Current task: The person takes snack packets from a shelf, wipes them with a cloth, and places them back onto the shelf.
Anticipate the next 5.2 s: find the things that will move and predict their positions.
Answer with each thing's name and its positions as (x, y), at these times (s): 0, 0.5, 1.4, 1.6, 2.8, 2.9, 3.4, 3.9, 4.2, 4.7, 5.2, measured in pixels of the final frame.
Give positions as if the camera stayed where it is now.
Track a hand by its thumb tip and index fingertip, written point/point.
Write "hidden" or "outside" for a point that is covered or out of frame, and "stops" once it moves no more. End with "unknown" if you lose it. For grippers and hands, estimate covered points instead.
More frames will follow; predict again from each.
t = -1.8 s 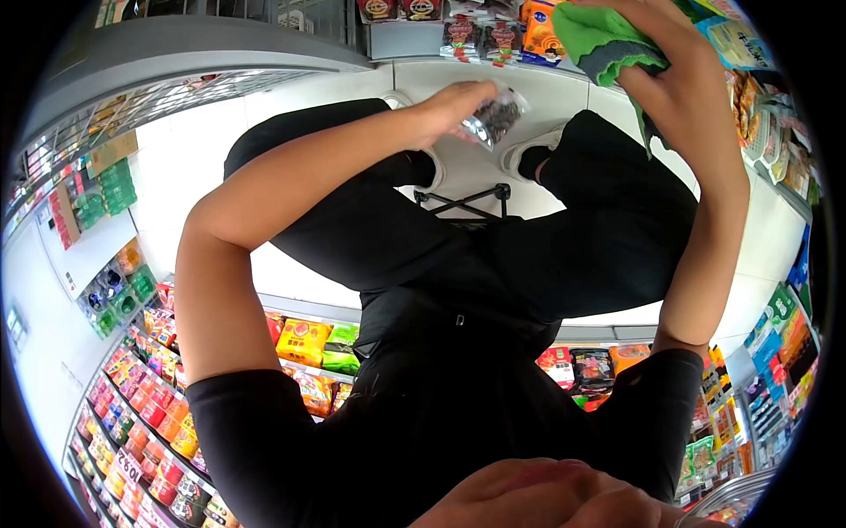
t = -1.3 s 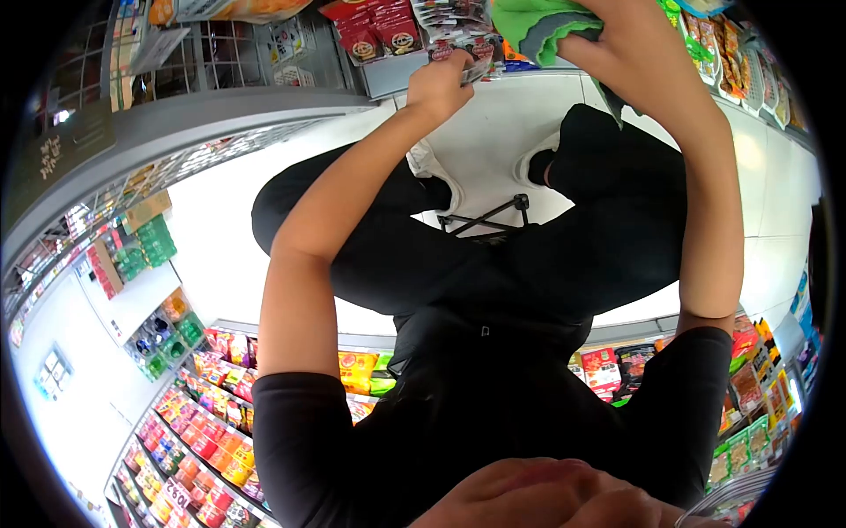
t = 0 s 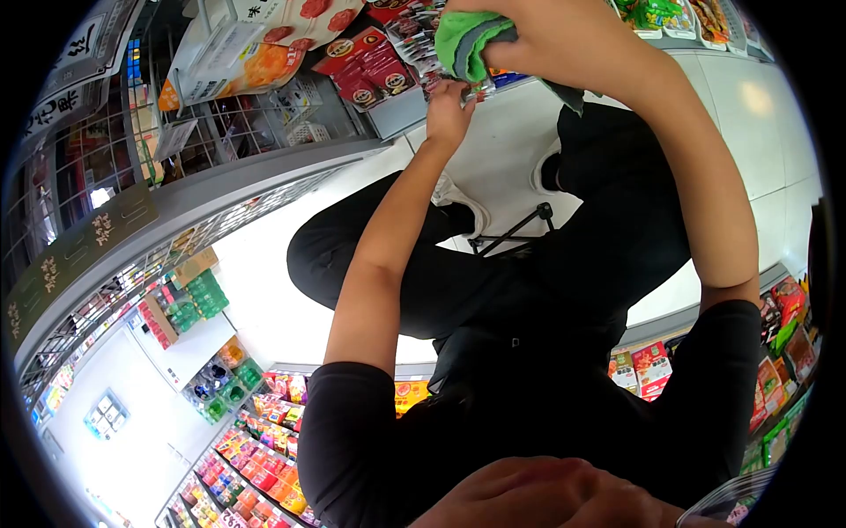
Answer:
green and grey cloth: (471, 44) (471, 29) (478, 28) (474, 29) (499, 19) (484, 33) (481, 65) (482, 70) (455, 86) (458, 90) (438, 123)
clear snack packet with red label: hidden hidden hidden hidden (415, 60) (420, 58) (396, 96) (452, 129) (451, 132) (439, 130) (436, 133)
left hand: (474, 101)/(465, 87) (458, 89)/(453, 74) (452, 85)/(451, 67) (453, 86)/(450, 63) (353, 57)/(366, 38) (352, 58)/(368, 40) (396, 97)/(411, 84) (461, 134)/(471, 124) (452, 128)/(467, 122) (434, 121)/(453, 116) (434, 123)/(458, 117)
right hand: (500, 49)/(477, 27) (499, 37)/(478, 13) (505, 34)/(491, 9) (503, 34)/(487, 10) outside (449, 14)/(449, 6) (437, 46)/(443, 38) (486, 73)/(464, 43) (481, 89)/(429, 63) (487, 91)/(432, 68) (465, 116)/(407, 103)

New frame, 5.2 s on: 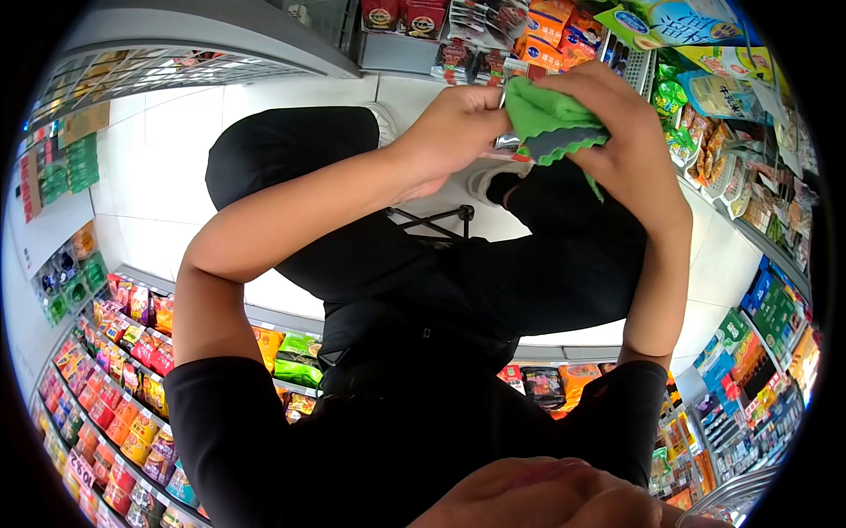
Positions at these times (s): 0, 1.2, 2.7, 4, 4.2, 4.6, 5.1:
green and grey cloth: (551, 121) (565, 98) (559, 115) (534, 144) (547, 131) (573, 105) (561, 133)
clear snack packet with red label: (513, 116) (527, 134) (519, 143) (520, 75) (518, 74) (517, 100) (518, 107)
left hand: (529, 111)/(539, 119) (535, 132)/(545, 118) (532, 123)/(546, 105) (495, 49)/(531, 58) (488, 45)/(526, 53) (508, 64)/(536, 70) (513, 67)/(543, 86)
right hand: (572, 134)/(548, 84) (589, 118)/(561, 63) (584, 133)/(552, 75) (557, 148)/(527, 101) (571, 139)/(544, 88) (587, 123)/(560, 66) (580, 141)/(547, 89)

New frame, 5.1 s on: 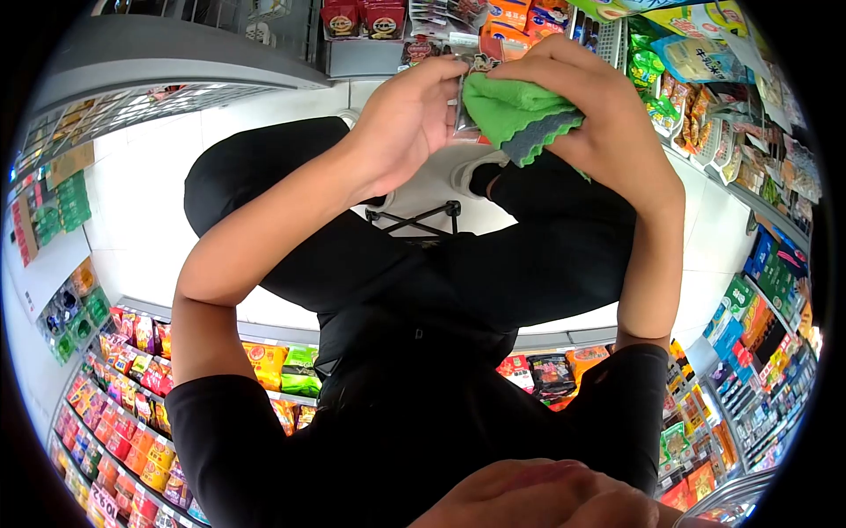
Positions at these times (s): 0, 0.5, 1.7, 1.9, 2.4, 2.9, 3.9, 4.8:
green and grey cloth: (518, 115) (526, 103) (569, 51) (566, 52) (544, 77) (528, 84) (530, 93) (534, 91)
clear snack packet with red label: (472, 95) (474, 88) (461, 75) (465, 72) (469, 76) (481, 77) (449, 63) (453, 63)
left hand: (459, 55)/(498, 69) (462, 54)/(496, 65) (451, 67)/(468, 51) (454, 66)/(469, 52) (461, 71)/(474, 48) (474, 72)/(488, 55) (451, 55)/(488, 56) (454, 43)/(472, 49)
right hand: (541, 121)/(494, 71) (544, 114)/(519, 57) (577, 84)/(587, 35) (573, 80)/(583, 39) (558, 102)/(565, 66) (548, 112)/(550, 68) (541, 129)/(542, 65) (547, 112)/(552, 61)

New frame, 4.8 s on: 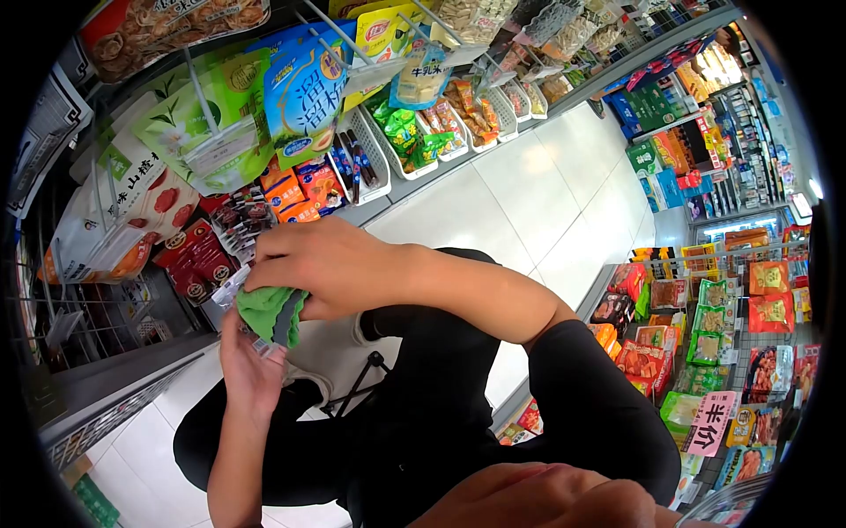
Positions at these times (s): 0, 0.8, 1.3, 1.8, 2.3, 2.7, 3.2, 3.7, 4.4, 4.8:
green and grey cloth: (271, 313) (268, 285) (277, 288) (276, 272) (279, 305) (283, 327) (281, 323) (287, 315) (287, 317) (288, 304)
clear snack packet with red label: (246, 312) (260, 323) (270, 318) (269, 307) (257, 310) (247, 299) (245, 298) (247, 303) (273, 316) (301, 332)
left hand: (234, 303)/(251, 289) (255, 306)/(268, 294) (271, 312)/(277, 288) (270, 312)/(274, 285) (233, 306)/(263, 282) (233, 307)/(265, 286) (227, 306)/(259, 284) (228, 307)/(257, 284) (292, 328)/(294, 303) (308, 332)/(313, 311)
right hand: (292, 311)/(262, 289) (292, 286)/(257, 259) (303, 288)/(268, 265) (297, 272)/(259, 247) (301, 293)/(255, 291) (304, 309)/(255, 315) (303, 309)/(257, 315) (304, 301)/(260, 302) (304, 306)/(261, 304) (305, 297)/(263, 294)

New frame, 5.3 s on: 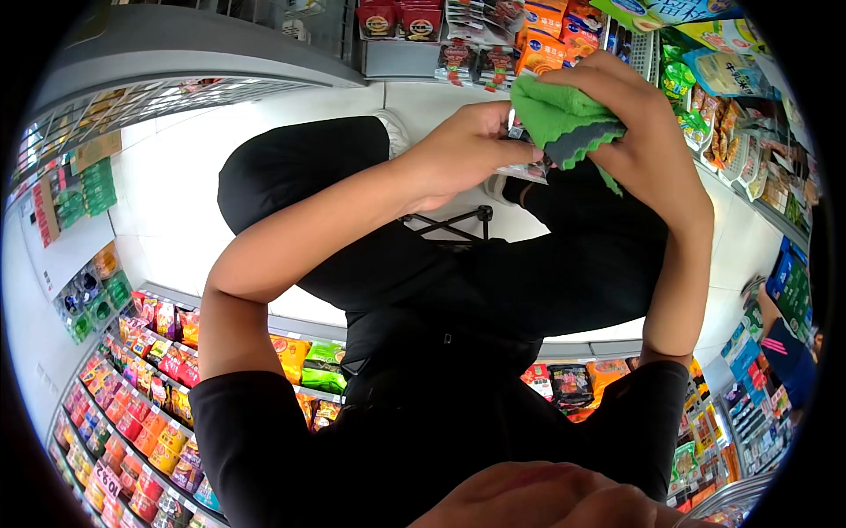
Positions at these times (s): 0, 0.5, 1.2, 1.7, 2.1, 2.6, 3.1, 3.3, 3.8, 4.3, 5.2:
green and grey cloth: (563, 119) (602, 80) (636, 71) (637, 65) (634, 64) (633, 66) (629, 69) stops
clear snack packet with red label: (526, 145) (524, 100) (475, 52) (490, 56) (490, 58) (493, 64) (496, 64) (497, 63) (491, 62) stops
left hand: (541, 152)/(557, 136) (534, 119)/(547, 98) (470, 69)/(462, 46) (491, 83)/(498, 67) (490, 84)/(500, 68) (499, 93)/(498, 68) (500, 91)/(501, 65) (505, 91)/(508, 64) (503, 87)/(509, 66) (497, 83)/(503, 63) (510, 82)/(508, 61)
right hand: (587, 125)/(555, 76) (624, 97)/(603, 42) (654, 91)/(658, 60) (650, 93)/(659, 75) (646, 94)/(654, 75) (646, 95)/(651, 74) (645, 96)/(649, 73) (647, 97)/(649, 72) (643, 96)/(645, 72) stops

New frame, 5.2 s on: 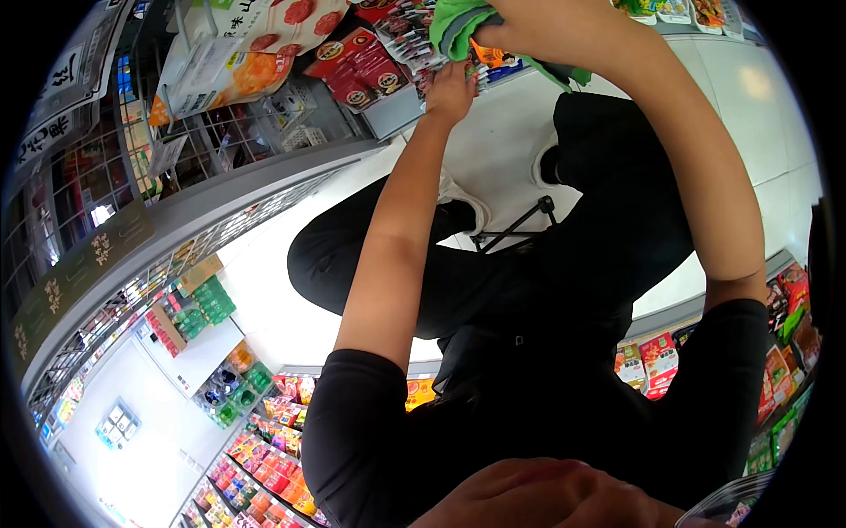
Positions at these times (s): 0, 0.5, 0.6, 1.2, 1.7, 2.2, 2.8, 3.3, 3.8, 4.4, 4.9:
green and grey cloth: (460, 26) (457, 29) (457, 29) (458, 30) (459, 30) (459, 30) (465, 28) (458, 32) (454, 52) (452, 33) (419, 69)
clear snack packet with red label: hidden hidden hidden hidden hidden (414, 54) (405, 68) (428, 68) (392, 69) (375, 72) (376, 71)
left hand: (477, 80)/(464, 63) (446, 79)/(432, 64) (446, 82)/(432, 66) (448, 88)/(432, 70) (450, 88)/(434, 70) (441, 79)/(422, 57) (379, 75)/(374, 60) (381, 61)/(381, 43) (375, 73)/(408, 57) (373, 83)/(389, 71) (363, 79)/(399, 59)
right hand: (496, 33)/(485, 10) (493, 32)/(481, 10) (493, 33)/(481, 10) (496, 34)/(483, 11) (494, 33)/(482, 10) (493, 34)/(484, 12) (493, 35)/outside (444, 28)/(407, 3) (406, 33)/(412, 25) (458, 32)/(417, 5) (442, 63)/(371, 57)

